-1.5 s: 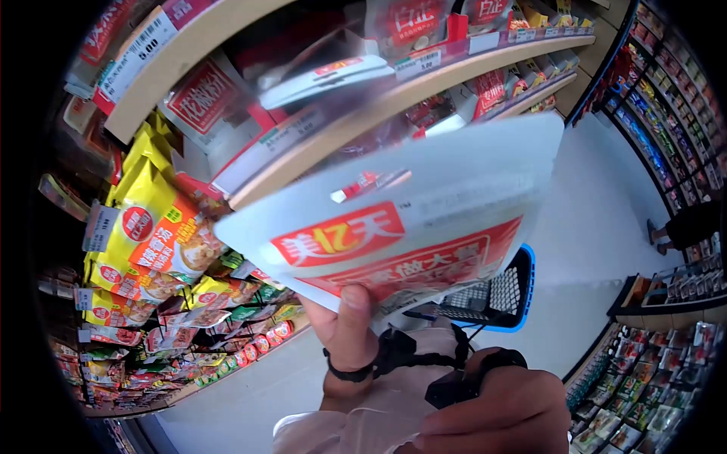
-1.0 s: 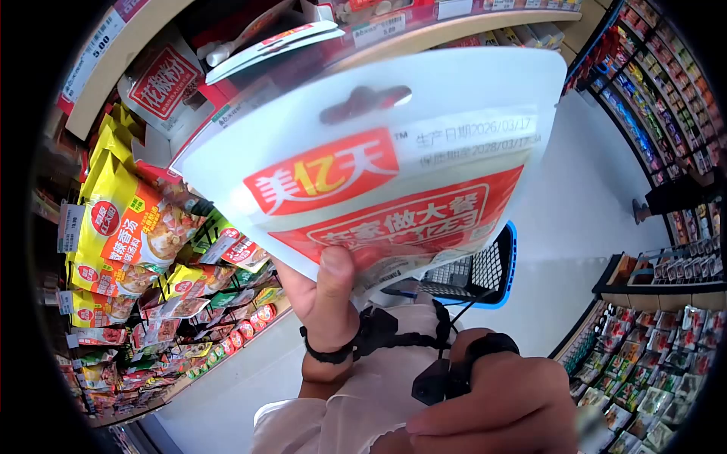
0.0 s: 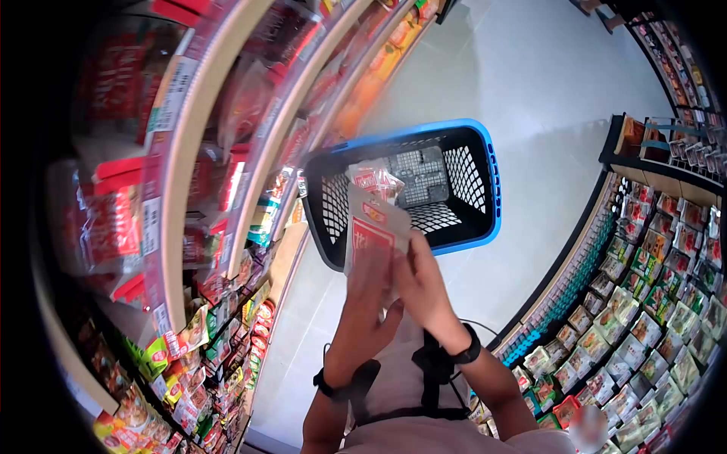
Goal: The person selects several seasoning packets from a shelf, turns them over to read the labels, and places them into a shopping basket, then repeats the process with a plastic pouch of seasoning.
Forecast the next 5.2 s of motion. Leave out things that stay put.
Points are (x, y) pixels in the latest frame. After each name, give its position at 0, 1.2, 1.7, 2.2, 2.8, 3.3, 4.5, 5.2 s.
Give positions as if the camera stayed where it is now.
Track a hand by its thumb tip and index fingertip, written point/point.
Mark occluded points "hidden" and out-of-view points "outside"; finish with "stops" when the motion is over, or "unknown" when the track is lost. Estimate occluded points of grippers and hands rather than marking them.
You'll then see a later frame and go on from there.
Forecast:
red and silver seasoning packet: (374, 241) (419, 174) stops
red and silver seasoning packet: hidden hidden hidden hidden (120, 413) (170, 390) (426, 191) (369, 190)
left hand: (398, 302)/(391, 252) (266, 339)/(267, 319) unknown
right hand: (394, 259)/(394, 232) (364, 282)/(359, 274) unknown

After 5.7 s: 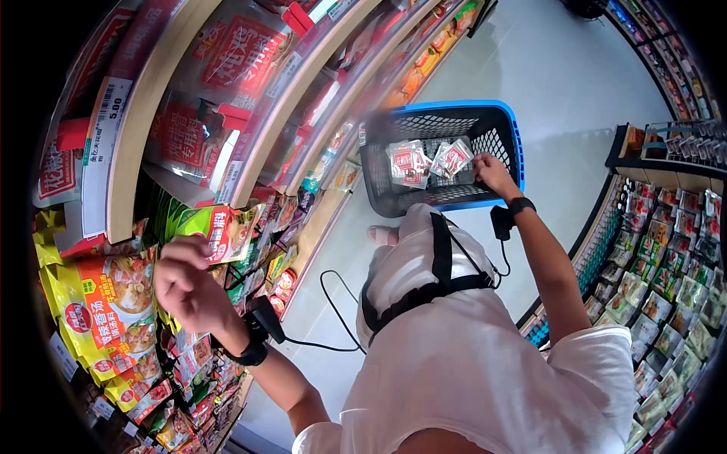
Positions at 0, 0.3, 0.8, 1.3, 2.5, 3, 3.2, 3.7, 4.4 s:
red and silver seasoning packet: (59, 165) (59, 165) (86, 81) hidden (490, 69) (502, 75) (501, 74) (519, 72) (498, 79)
left hand: (182, 283)/(188, 286) (70, 255)/(79, 231) unknown
right hand: (477, 160)/(475, 163) (519, 215)/(516, 216) (523, 261)/(522, 263) (528, 244)/(525, 247) (563, 102)/(545, 77) (587, 80)/(561, 74) (588, 81)/(556, 78) (580, 91)/(553, 85) (538, 126)/(528, 107)

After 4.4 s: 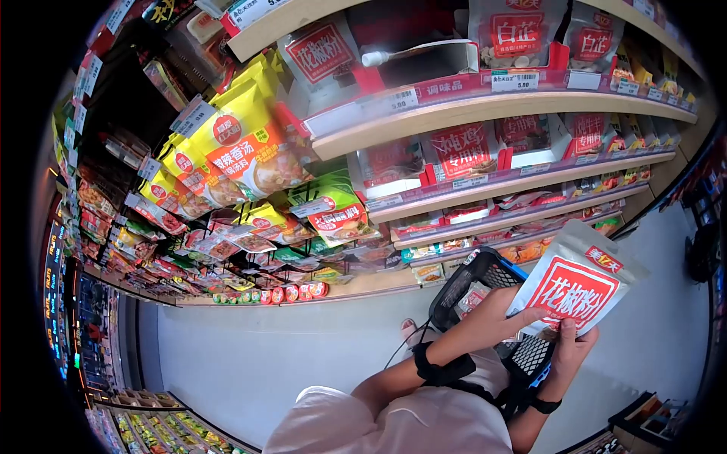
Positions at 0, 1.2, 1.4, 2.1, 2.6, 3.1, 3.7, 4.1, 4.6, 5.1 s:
red and silver seasoning packet: (574, 286) (491, 236) (524, 291) (516, 347) (491, 320) (496, 300) (509, 330) stops
seasoning pouch with white spout: (420, 51) (420, 51) (420, 51) (420, 51) (420, 51) (420, 51) (420, 51) (420, 51) (420, 51) (415, 23)
left hand: (542, 313)/(541, 305) (512, 299)/(511, 282) (530, 313)/(533, 303) (522, 320)/(522, 295) (551, 296)/(550, 274) (538, 318)/(541, 297) (489, 313)/(488, 316) (460, 256)/(465, 254) (365, 75)/(354, 48) (374, 33)/(373, 23)
right hand: (568, 320)/(573, 310) (620, 338)/(621, 313) (609, 331)/(613, 313) (562, 346)/(561, 340) (573, 320)/(574, 305) (551, 309)/(560, 294) (539, 352)/(537, 354) (518, 322)/(515, 322) (527, 288)/(520, 288) (500, 287)/(493, 286)

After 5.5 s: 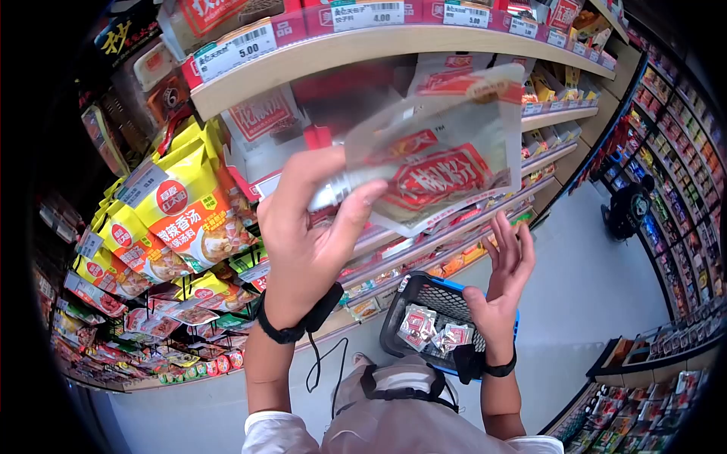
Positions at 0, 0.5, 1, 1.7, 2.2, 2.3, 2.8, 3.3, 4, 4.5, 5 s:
seasoning pouch with white spout: (437, 159) (446, 249) (416, 260) (401, 262) (404, 277) (420, 271) (510, 282) (476, 305) (489, 324) (439, 354) (482, 332)
left hand: (380, 187)/(355, 155) (418, 297)/(417, 261) (391, 302)/(391, 295) (374, 298)/(376, 297) (393, 305)/(395, 304) (405, 305)/(408, 303) (499, 312)/(491, 315) (518, 327)/(502, 303) (498, 356)/(487, 337) (447, 374)/(432, 361) (480, 357)/(461, 337)
right hand: (468, 284)/(524, 226) (468, 286)/(462, 273) (434, 290)/(418, 290) (412, 292)/(399, 296) (416, 311)/(408, 316) (441, 299)/(426, 304) (535, 315)/(516, 315) (518, 348)/(526, 326) (527, 340)/(517, 332) (484, 363)/(475, 355) (522, 349)/(513, 340)

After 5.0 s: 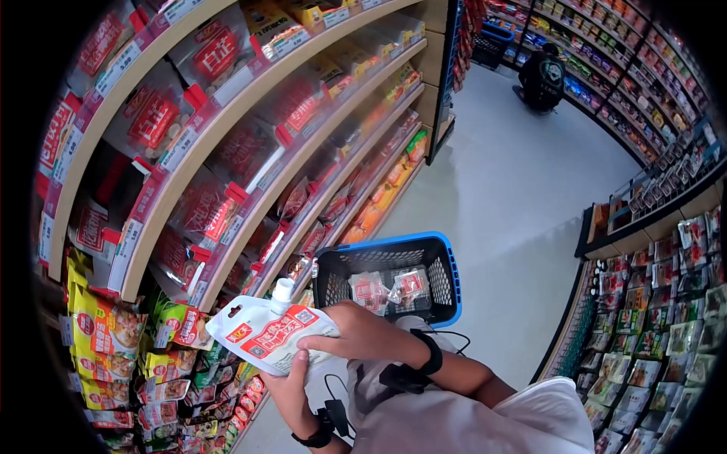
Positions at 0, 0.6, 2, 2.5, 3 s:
seasoning pouch with white spout: (273, 333) (412, 322) outside outside (443, 394)
left hand: (301, 353)/(276, 337) (416, 348)/(409, 323) outside outside (476, 430)/(483, 415)
right hand: (306, 347)/(312, 331) (444, 341)/(432, 319) outside outside (477, 385)/(472, 379)

